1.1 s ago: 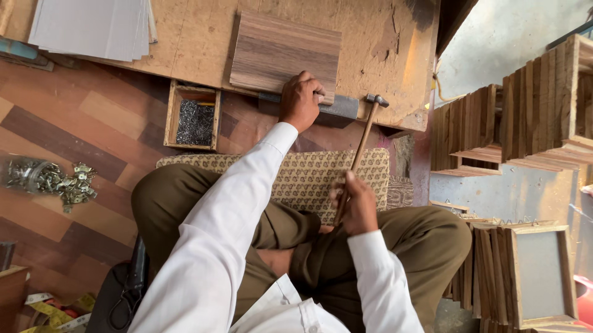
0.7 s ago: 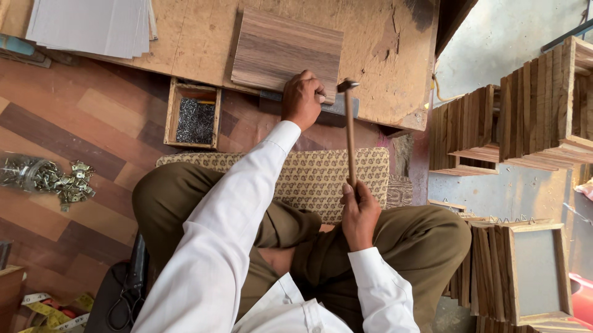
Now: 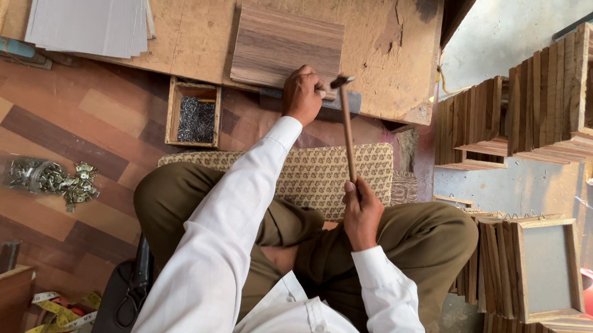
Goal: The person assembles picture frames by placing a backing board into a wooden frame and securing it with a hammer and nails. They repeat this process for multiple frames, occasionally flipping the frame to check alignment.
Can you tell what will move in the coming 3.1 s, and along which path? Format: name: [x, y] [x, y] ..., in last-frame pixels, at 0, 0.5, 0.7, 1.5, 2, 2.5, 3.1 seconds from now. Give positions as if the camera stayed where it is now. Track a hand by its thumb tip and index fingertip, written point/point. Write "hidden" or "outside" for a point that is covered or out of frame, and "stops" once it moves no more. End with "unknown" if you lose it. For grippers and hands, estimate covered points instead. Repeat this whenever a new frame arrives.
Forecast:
wooden-handled hammer: [348, 135] [374, 118] [345, 129] [332, 139] [321, 133] stops
picture frame with wood-grain backing board: [287, 51] [287, 51] [287, 51] [296, 56] [311, 58] stops
left hand: [321, 90]/[320, 90] [310, 81]/[313, 84] [311, 83]/[313, 83] [252, 77]/[254, 77] [269, 87]/[270, 86] [198, 132]/[203, 123] [208, 126]/[206, 121]
right hand: [349, 183]/[353, 174] [361, 180]/[366, 168] [351, 179]/[356, 169] [336, 180]/[343, 175] [328, 177]/[330, 170] [331, 181]/[329, 171] [329, 176]/[331, 166]

